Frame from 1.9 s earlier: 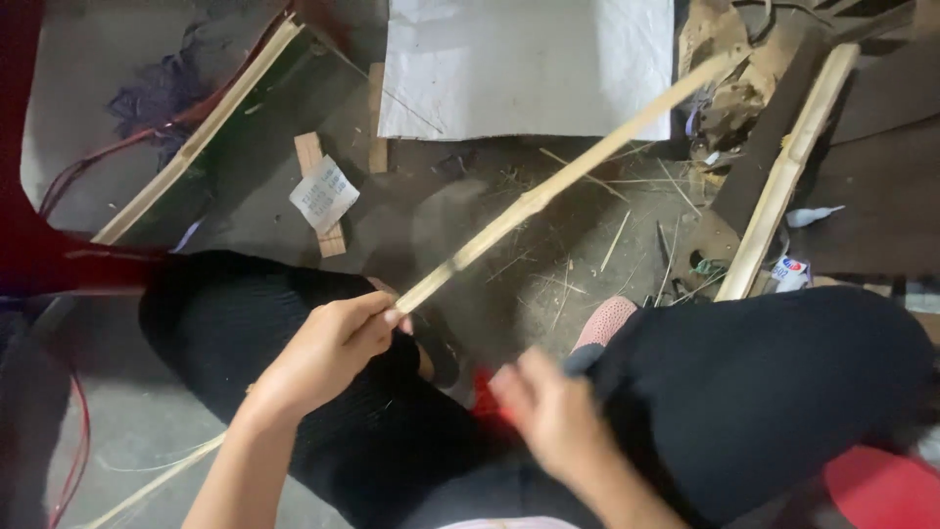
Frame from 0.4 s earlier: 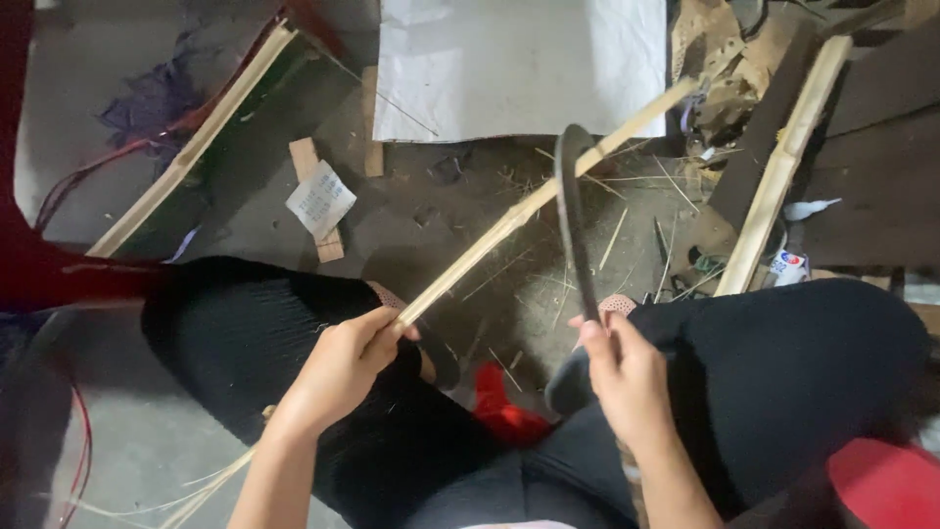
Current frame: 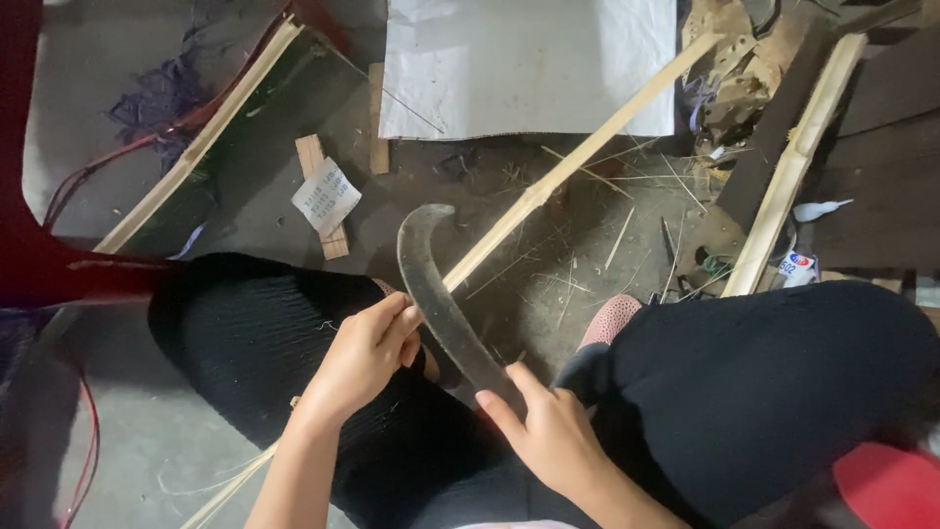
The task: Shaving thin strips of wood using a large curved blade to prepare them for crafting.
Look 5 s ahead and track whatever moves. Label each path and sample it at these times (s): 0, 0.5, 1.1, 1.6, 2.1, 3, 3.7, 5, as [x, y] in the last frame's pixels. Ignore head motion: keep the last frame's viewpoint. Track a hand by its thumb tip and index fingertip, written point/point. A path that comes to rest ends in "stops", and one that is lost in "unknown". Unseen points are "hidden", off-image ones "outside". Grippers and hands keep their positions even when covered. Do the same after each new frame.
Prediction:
long thin bamboo strip: [452, 279] [442, 277] [395, 313] [377, 318] [377, 314] [388, 312] [376, 321] [417, 344]
large curved blade knife: [463, 341] [448, 346] [508, 316] [504, 320] [558, 304] [479, 335] [560, 294] [560, 305]
left hand: [415, 311]/[427, 332] [397, 320]/[400, 316] [364, 332]/[368, 347] [346, 340]/[353, 349] [348, 340]/[356, 347] [355, 340]/[363, 332] [347, 349]/[354, 345] [415, 372]/[409, 363]
right hand: [488, 400]/[500, 383] [480, 408]/[503, 389] [529, 374]/[547, 363] [530, 381]/[546, 370] [553, 364]/[562, 355] [514, 386]/[533, 383] [571, 339]/[547, 305] [572, 339]/[549, 283]

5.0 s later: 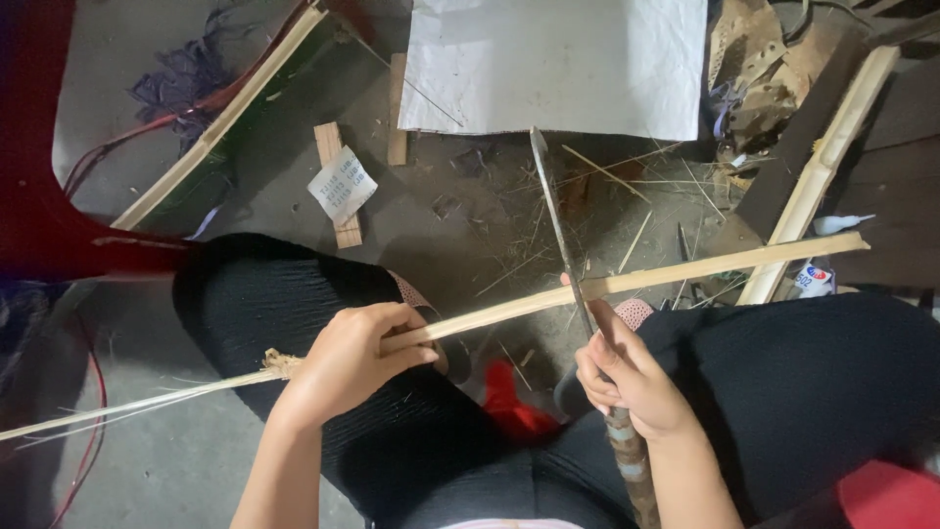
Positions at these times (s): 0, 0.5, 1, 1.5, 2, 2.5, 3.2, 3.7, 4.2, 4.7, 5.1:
long thin bamboo strip: [433, 332] [447, 326] [449, 319] [453, 320] [471, 275] [446, 230] [533, 248] [514, 269] [498, 271] [460, 283] [473, 267]
large curved blade knife: [579, 301] [579, 301] [579, 297] [604, 293] [587, 293] [521, 324] [515, 317] [493, 320] [484, 324] [496, 325] [495, 326]
left hand: [430, 360]/[425, 351] [459, 339]/[459, 309] [461, 320]/[460, 324] [405, 361]/[379, 300] [440, 316]/[431, 320] [422, 269]/[423, 262] [466, 317]/[472, 302] [452, 326]/[462, 313] [433, 335]/[438, 320] [409, 337]/[415, 317] [404, 339]/[409, 319]
right hand: [590, 336]/[569, 279] [592, 331]/[567, 277] [592, 326]/[566, 281] [617, 322]/[584, 269] [600, 357]/[590, 290] [541, 390]/[521, 328] [525, 377]/[533, 309] [512, 378]/[513, 330] [505, 390]/[511, 334] [512, 390]/[520, 351] [526, 383]/[536, 353]

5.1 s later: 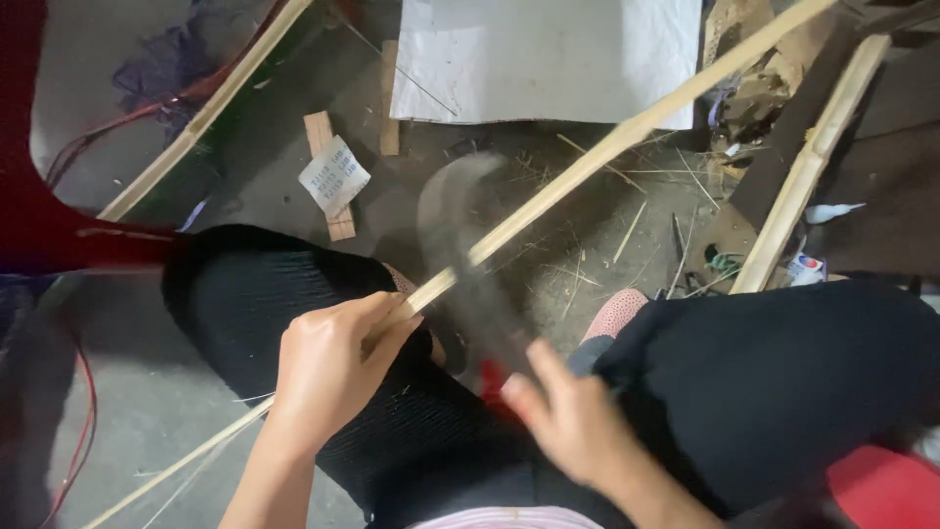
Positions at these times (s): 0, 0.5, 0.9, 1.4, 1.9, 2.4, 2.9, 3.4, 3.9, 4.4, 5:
long thin bamboo strip: [470, 260] [435, 310] [472, 283] [514, 301] [515, 296] [519, 303] [512, 302] [507, 307] [467, 310] [461, 295] [443, 231]
large curved blade knife: [492, 320] [687, 273] [555, 286] [595, 282] [583, 284] [573, 290] [572, 294] [559, 298] [564, 292] [516, 306] [465, 365]
left hand: [400, 334]/[404, 314] [345, 384]/[352, 369] [413, 360]/[412, 356] [425, 359]/[430, 339] [469, 337]/[457, 312] [478, 327]/[468, 328] [458, 299]/[465, 301] [549, 394]/[544, 394] [475, 288]/[475, 289] [464, 274]/[463, 276] [414, 233]/[419, 237]
right hand: [523, 378]/[533, 347] [668, 296]/[666, 266] [574, 360]/[550, 287] [608, 321]/[575, 265] [595, 323]/[566, 258] [582, 323]/[562, 267] [580, 324]/[559, 269] [571, 338]/[552, 282] [573, 323]/[555, 277] [530, 357]/[540, 286] [510, 434]/[520, 355]

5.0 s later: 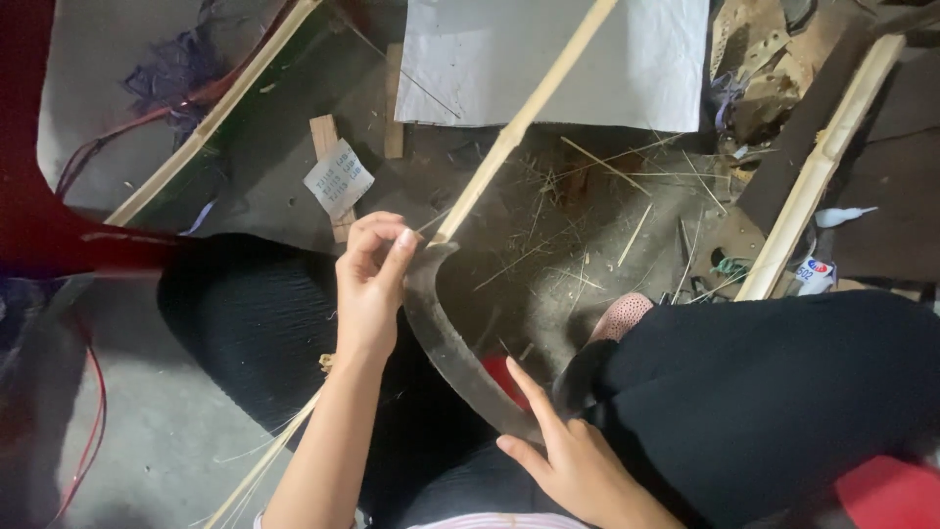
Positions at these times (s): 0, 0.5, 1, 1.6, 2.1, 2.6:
long thin bamboo strip: [441, 238] [471, 296] [479, 324] [444, 295] [481, 331] [483, 338]
large curved blade knife: [463, 372] [522, 319] [521, 314] [502, 326] [623, 291] [628, 288]
left hand: [411, 240]/[416, 244] [452, 318]/[449, 321] [465, 308]/[464, 320] [393, 309]/[391, 291] [432, 334]/[433, 323] [472, 313]/[461, 259]
right hand: [507, 442]/[518, 361] [533, 370]/[564, 301] [530, 366]/[566, 302] [525, 380]/[554, 318] [638, 344]/[596, 275] [643, 323]/[600, 269]

